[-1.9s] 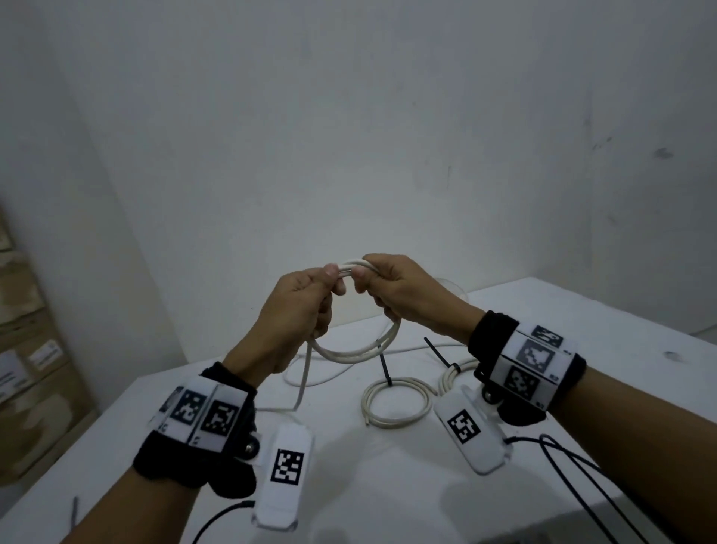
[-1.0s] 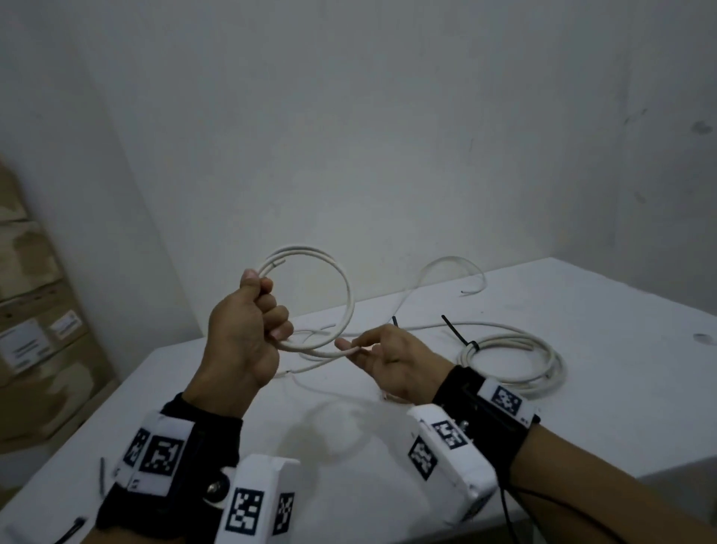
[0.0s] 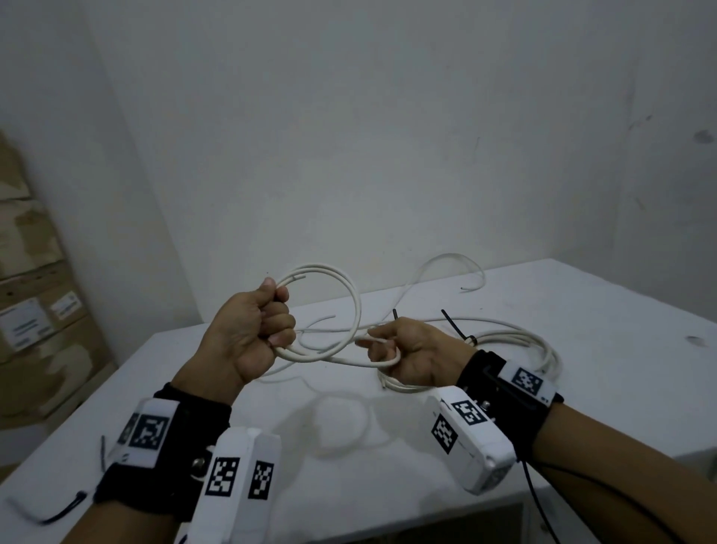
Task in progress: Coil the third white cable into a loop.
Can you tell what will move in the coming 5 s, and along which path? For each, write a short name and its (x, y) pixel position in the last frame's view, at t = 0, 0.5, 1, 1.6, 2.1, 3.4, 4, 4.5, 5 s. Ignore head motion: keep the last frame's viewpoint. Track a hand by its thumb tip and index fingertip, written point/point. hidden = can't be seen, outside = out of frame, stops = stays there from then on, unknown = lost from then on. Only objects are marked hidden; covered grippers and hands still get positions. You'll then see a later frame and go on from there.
white cable (third, coiled and tied): (319, 323) (316, 311) (321, 305) (295, 302) (308, 319) (352, 346) (338, 330) (307, 279) (324, 322)
left hand: (272, 277)/(281, 292) (260, 262)/(270, 279) (266, 251)/(278, 270) (236, 239)/(251, 256) (261, 261)/(273, 279) (324, 287)/(338, 313) (320, 274)/(318, 294) (268, 236)/(273, 256) (312, 267)/(298, 286)
right hand: (369, 334)/(361, 343) (377, 279)/(372, 283) (373, 265)/(363, 263) (383, 370)/(382, 373) (380, 368)/(380, 354) (349, 283)/(339, 279) (339, 265)/(330, 264) (353, 310)/(352, 334) (341, 274)/(348, 254)

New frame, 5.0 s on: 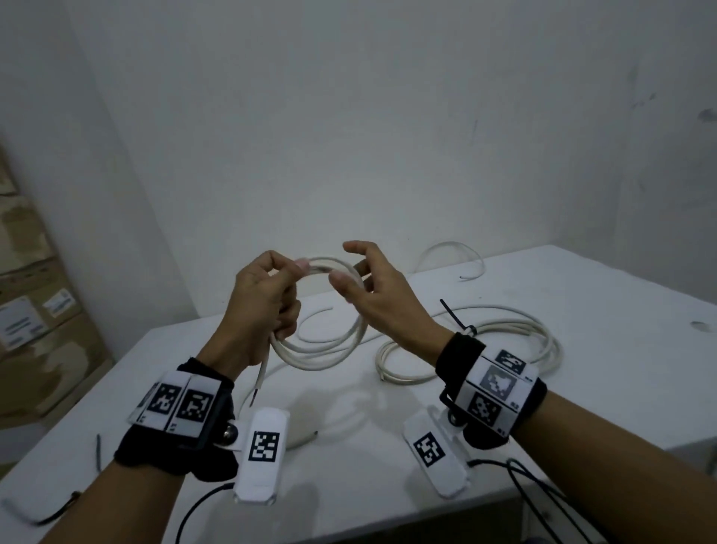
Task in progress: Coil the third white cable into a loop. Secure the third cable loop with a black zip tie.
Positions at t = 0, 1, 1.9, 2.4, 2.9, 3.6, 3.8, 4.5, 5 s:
white cable (third, coiled and tied): (317, 315) (338, 359) (324, 361) (199, 411) (50, 455) (81, 436) (140, 391) (369, 346) (369, 360)
black zip tie: (99, 453) (99, 453) (99, 453) (99, 453) (99, 453) (162, 351) (197, 324) (375, 290) (364, 309)
left hand: (304, 259)/(288, 278) (324, 290)/(335, 311) (312, 305)/(317, 326) (183, 345)/(187, 371) (42, 387)/(5, 418) (57, 376)/(25, 404) (110, 338)/(83, 367) (355, 292)/(366, 303) (356, 306)/(360, 308)
right hand: (334, 265)/(341, 244) (333, 302)/(339, 295) (333, 302)/(329, 323) (213, 355)/(210, 375) (145, 429)/(138, 431) (186, 352)/(190, 358) (243, 330)/(235, 338) (374, 328)/(370, 325) (375, 348)/(366, 339)

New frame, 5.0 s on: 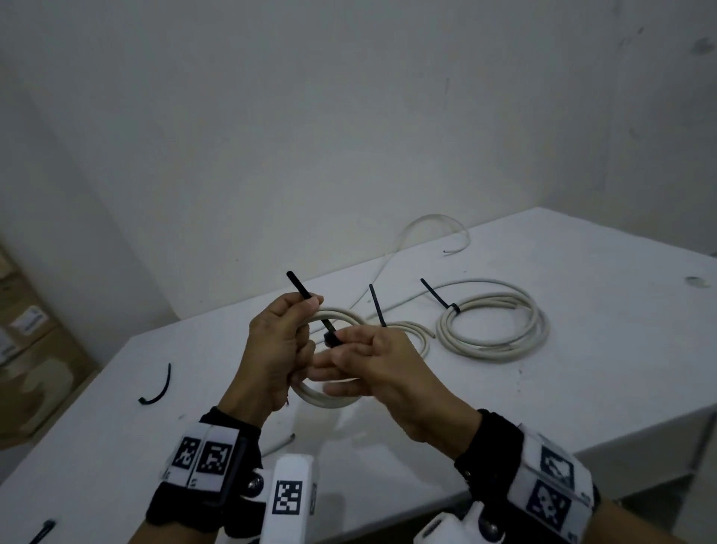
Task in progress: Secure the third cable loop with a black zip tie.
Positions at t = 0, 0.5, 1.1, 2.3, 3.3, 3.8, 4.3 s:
white cable (third, coiled and tied): (333, 359) (298, 382) (283, 364) (296, 363) (332, 413) (341, 418) (349, 430)
black zip tie: (314, 307) (295, 332) (296, 335) (313, 334) (311, 353) (321, 331) (330, 350)
left hand: (314, 301)/(319, 303) (290, 322)/(300, 314) (291, 337)/(301, 327) (308, 333)/(318, 335) (302, 330)/(329, 335) (329, 353)/(350, 347) (330, 350)/(352, 358)
right hand: (331, 349)/(321, 339) (307, 329)/(300, 344) (309, 328)/(302, 341) (324, 320)/(319, 329) (308, 311)/(315, 321) (311, 287)/(323, 296) (317, 286)/(330, 299)

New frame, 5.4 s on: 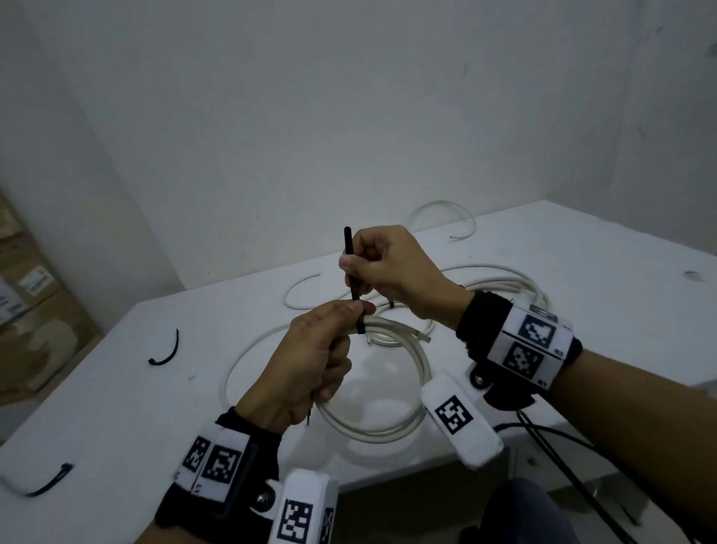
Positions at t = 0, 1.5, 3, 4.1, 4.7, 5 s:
white cable (third, coiled and tied): (373, 380) (369, 334) (401, 314) (401, 314) (402, 314) (407, 316)
black zip tie: (354, 283) (362, 262) (394, 272) (398, 269) (400, 269) (408, 268)
left hand: (354, 305)/(373, 317) (329, 317)/(321, 299) (375, 310)/(367, 317) (353, 302)/(350, 317) (356, 318)/(357, 315) (362, 319)/(376, 312)
right hand: (344, 259)/(353, 272) (400, 315)/(393, 302) (417, 301)/(425, 296) (432, 289)/(429, 294) (413, 305)/(423, 298) (426, 299)/(433, 295)

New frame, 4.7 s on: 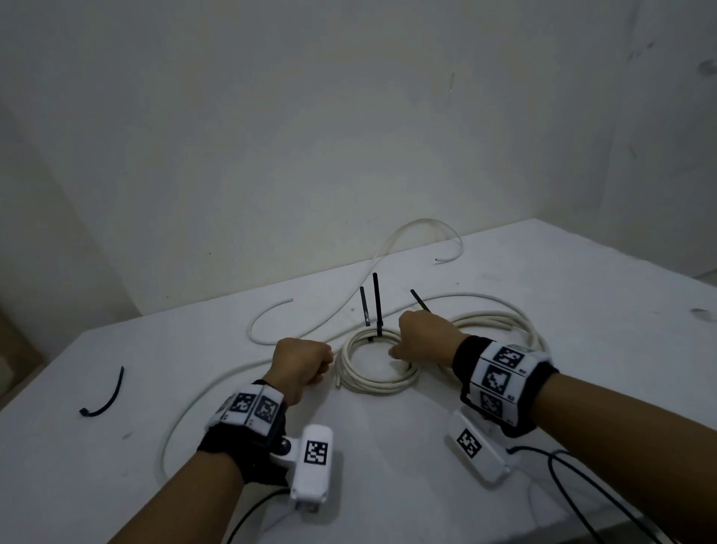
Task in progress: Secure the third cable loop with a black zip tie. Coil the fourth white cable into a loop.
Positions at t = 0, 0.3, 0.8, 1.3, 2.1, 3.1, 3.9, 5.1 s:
black zip tie: (378, 305) (387, 304) (385, 289) (385, 285) (370, 294) (375, 306) stops
white cable (fourth, loose): (370, 273) (370, 273) (370, 273) (370, 273) (370, 273) (370, 273) (361, 273) (354, 234)
left hand: (327, 360)/(328, 358) (334, 362)/(349, 354) (340, 361)/(346, 347) (338, 363)/(353, 350) (343, 358)/(340, 356) (273, 322)/(274, 326) (261, 314)/(260, 305) (296, 181)/(299, 216)
right hand: (392, 346)/(403, 338) (407, 340)/(414, 336) (408, 328)/(411, 323) (407, 324)/(408, 325) (402, 326)/(400, 329) (333, 318)/(333, 322) (274, 309)/(261, 300) (373, 205)/(409, 211)

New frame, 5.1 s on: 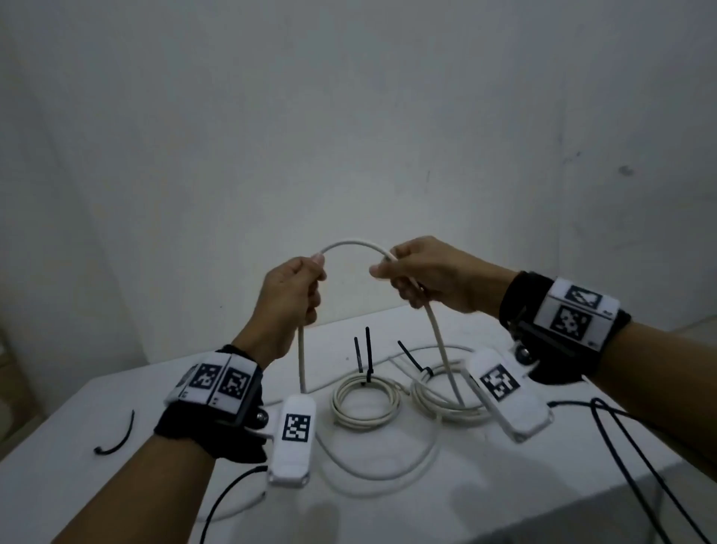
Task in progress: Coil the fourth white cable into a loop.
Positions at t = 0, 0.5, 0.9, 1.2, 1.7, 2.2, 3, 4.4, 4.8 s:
white cable (fourth, loose): (353, 292) (357, 315) (358, 322) (328, 353) (331, 394) (311, 358) (320, 357) (196, 371) (219, 488)
left hand: (318, 254)/(319, 277) (287, 296)/(287, 322) (293, 296)/(319, 326) (278, 293)/(278, 325) (310, 299)/(310, 331) (251, 327)/(269, 344) (292, 309)/(285, 324) (125, 317)/(124, 331) (65, 498)/outside
right hand: (371, 271)/(394, 276) (456, 282)/(477, 310) (424, 308)/(428, 323) (359, 331)/(368, 339) (305, 327)/(317, 307) (356, 290)/(363, 307) (346, 283)/(352, 305) outside (309, 494)/(330, 421)

